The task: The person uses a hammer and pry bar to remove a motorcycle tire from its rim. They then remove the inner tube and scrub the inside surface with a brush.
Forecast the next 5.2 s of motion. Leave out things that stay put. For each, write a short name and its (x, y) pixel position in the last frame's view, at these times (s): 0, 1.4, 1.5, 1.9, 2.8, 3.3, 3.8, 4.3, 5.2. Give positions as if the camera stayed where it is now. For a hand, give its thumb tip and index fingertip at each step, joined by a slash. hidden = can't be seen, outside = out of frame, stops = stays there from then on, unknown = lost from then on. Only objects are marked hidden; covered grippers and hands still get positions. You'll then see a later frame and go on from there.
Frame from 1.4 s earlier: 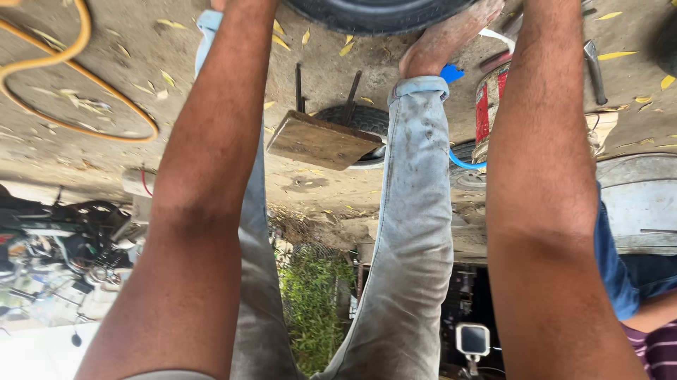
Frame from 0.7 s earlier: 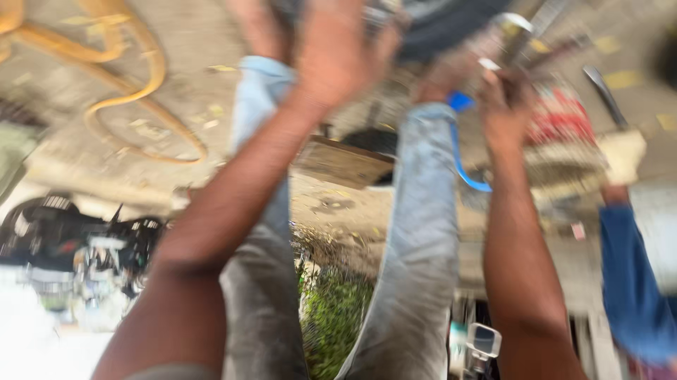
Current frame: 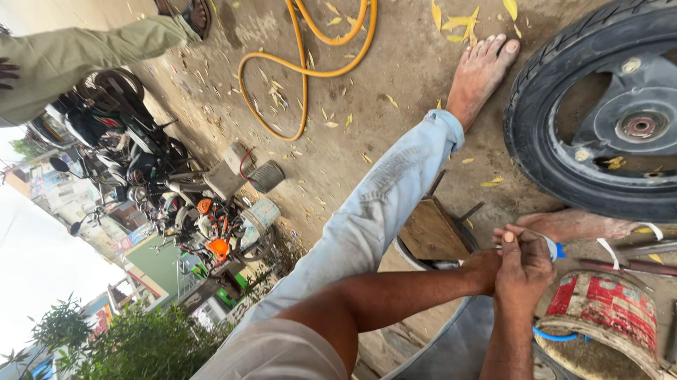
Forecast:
black inner tube with blue stripe: hidden hidden hidden hidden outside outside (500, 123) (502, 118) (503, 131)
right hand: (521, 238)/(522, 232) (576, 205)/(583, 211) unknown

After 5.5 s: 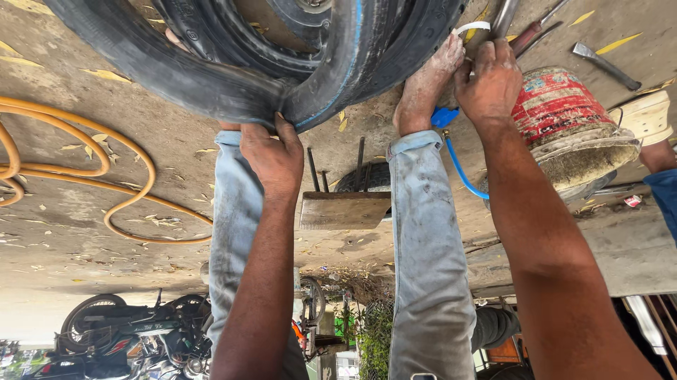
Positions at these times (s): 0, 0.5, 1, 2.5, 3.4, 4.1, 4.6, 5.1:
black inner tube with blue stripe: (254, 95) (248, 84) (299, 137) (296, 25) (247, 193) (236, 131) (254, 87) (218, 55)
small brown-handled valve tool: (471, 72) (364, 17) (308, 143) (355, 127) hidden (404, 54) (396, 63) (327, 141)
left hand: (276, 114)/(264, 111) (272, 112)/(264, 99) (60, 131)/(66, 69) (267, 155)/(308, 110) (25, 124)/outside (197, 150)/(305, 116) (220, 109)/(323, 76) (196, 128)/(284, 119)
right hand: (466, 63)/(476, 57) (358, 9)/(359, 3) (273, 113)/(278, 110) (358, 136)/(363, 126) unknown

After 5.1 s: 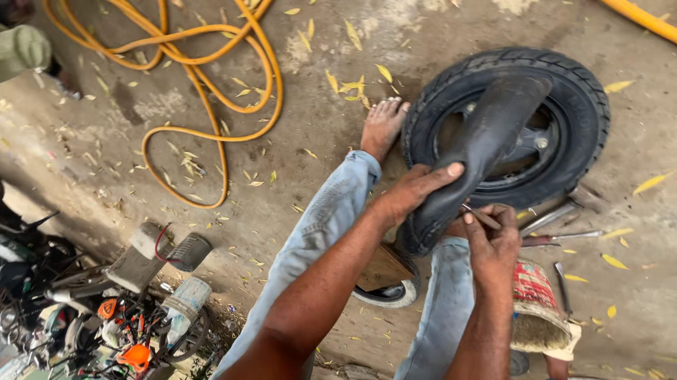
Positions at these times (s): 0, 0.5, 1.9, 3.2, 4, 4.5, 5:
black inner tube with blue stripe: (481, 153) (464, 158) (454, 164) (455, 154) (487, 186) stops
orange air hose with nozzle: (190, 61) (190, 61) (190, 61) (190, 61) (190, 61) (190, 61) (226, 150)
small brown-handled valve tool: (482, 217) (468, 220) (471, 221) (549, 236) (483, 226) hidden hidden
left hand: (455, 170)/(462, 192) (440, 170)/(449, 188) (438, 170)/(441, 186) (425, 156)/(426, 140) (359, 150)/(350, 139) (369, 113)/(355, 99) (317, 130)/(309, 130)
right hand: (472, 211)/(478, 221) (461, 212)/(460, 222) (461, 213)/(468, 214) (527, 236)/(563, 241) (469, 215)/(483, 208) (426, 199)/(429, 195) (340, 153)/(350, 142)

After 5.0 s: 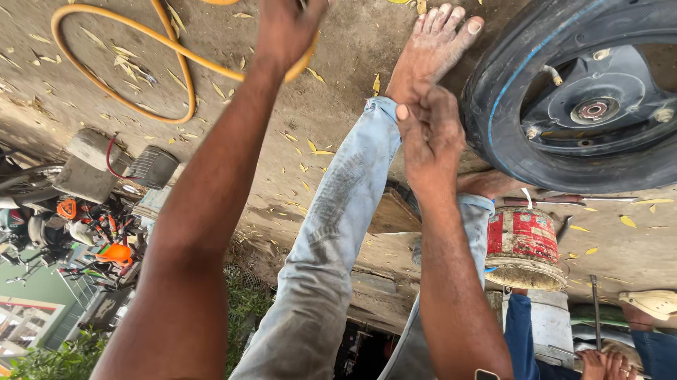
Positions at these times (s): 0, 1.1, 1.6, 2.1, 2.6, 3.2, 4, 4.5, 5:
black inner tube with blue stripe: (577, 164) (624, 92) hidden outside hidden hidden hidden hidden hidden
orange air hose with nozzle: (180, 51) (227, 160) hidden hidden hidden hidden hidden hidden hidden
left hand: (336, 47)/(322, 44) (513, 80)/(487, 4) unknown
right hand: (385, 108)/(399, 87) (526, 323)/(513, 331) outside unknown

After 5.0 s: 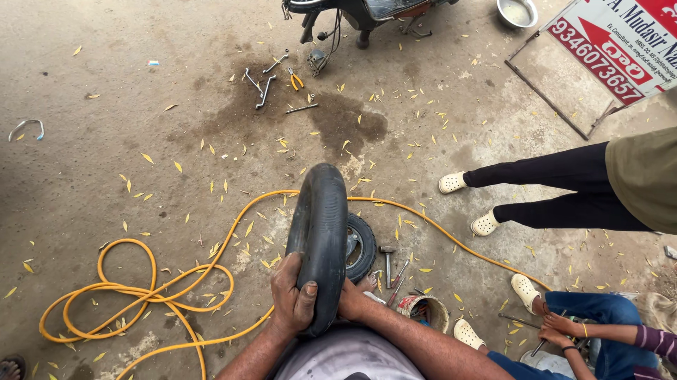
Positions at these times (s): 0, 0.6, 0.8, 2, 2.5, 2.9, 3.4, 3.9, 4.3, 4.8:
black inner tube with blue stripe: (319, 243) (340, 223) (343, 225) (346, 209) (348, 206) (344, 206) (328, 203) (186, 286) (218, 337) (222, 337)
orange air hose with nozzle: (161, 298) (153, 296) (151, 293) (134, 294) (140, 291) (146, 286) (148, 282) (359, 192) (300, 185) (302, 193)
left hand: (316, 284)/(311, 266) (341, 340)/(330, 278) (348, 347)/(334, 281) (354, 357)/(340, 272) (351, 359)/(339, 274) (350, 359)/(337, 271) (335, 331)/(326, 254) (259, 322)/(263, 250) (256, 332)/(262, 250) (265, 372)/(287, 263)
right hand: (321, 285)/(315, 278) (333, 303)/(328, 290) (340, 298)/(336, 286) (355, 285)/(351, 275) (356, 279)/(352, 269) (352, 273)/(348, 265) (346, 273)/(343, 263) (352, 307)/(350, 267) (356, 323)/(354, 277) (354, 343)/(353, 287)

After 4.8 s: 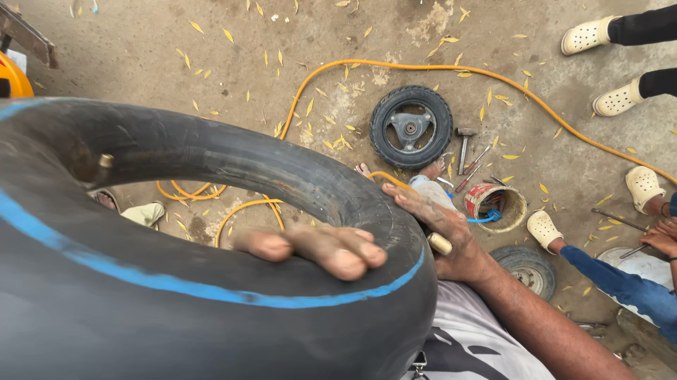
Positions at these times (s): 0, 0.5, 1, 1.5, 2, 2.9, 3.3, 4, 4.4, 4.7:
black inner tube with blue stripe: (212, 264) (277, 139) (311, 130) (251, 174) (234, 164) (262, 196) (307, 174) (369, 165) (415, 92) (414, 118)
orange air hose with nozzle: (338, 63) (213, 189) (242, 180) (330, 77) (199, 190) (214, 192) (238, 176) stops
left hand: (217, 348)/(258, 196) (239, 193)/(271, 124) (368, 189)/(337, 147) (153, 201)/(200, 136) (261, 219)/(243, 166) (290, 216)/(276, 184) (336, 206)/(314, 167) (407, 195)/(369, 160) (427, 139)/(398, 106) (413, 126)/(398, 118)
right hand: (392, 255)/(394, 196) (381, 249)/(404, 166) (377, 225)/(401, 155) (385, 196)/(398, 140) (420, 122)/(433, 120) (441, 98)/(442, 93) (417, 216)/(414, 209) (451, 230)/(461, 233) (454, 241)/(461, 245) (448, 186)/(455, 192)

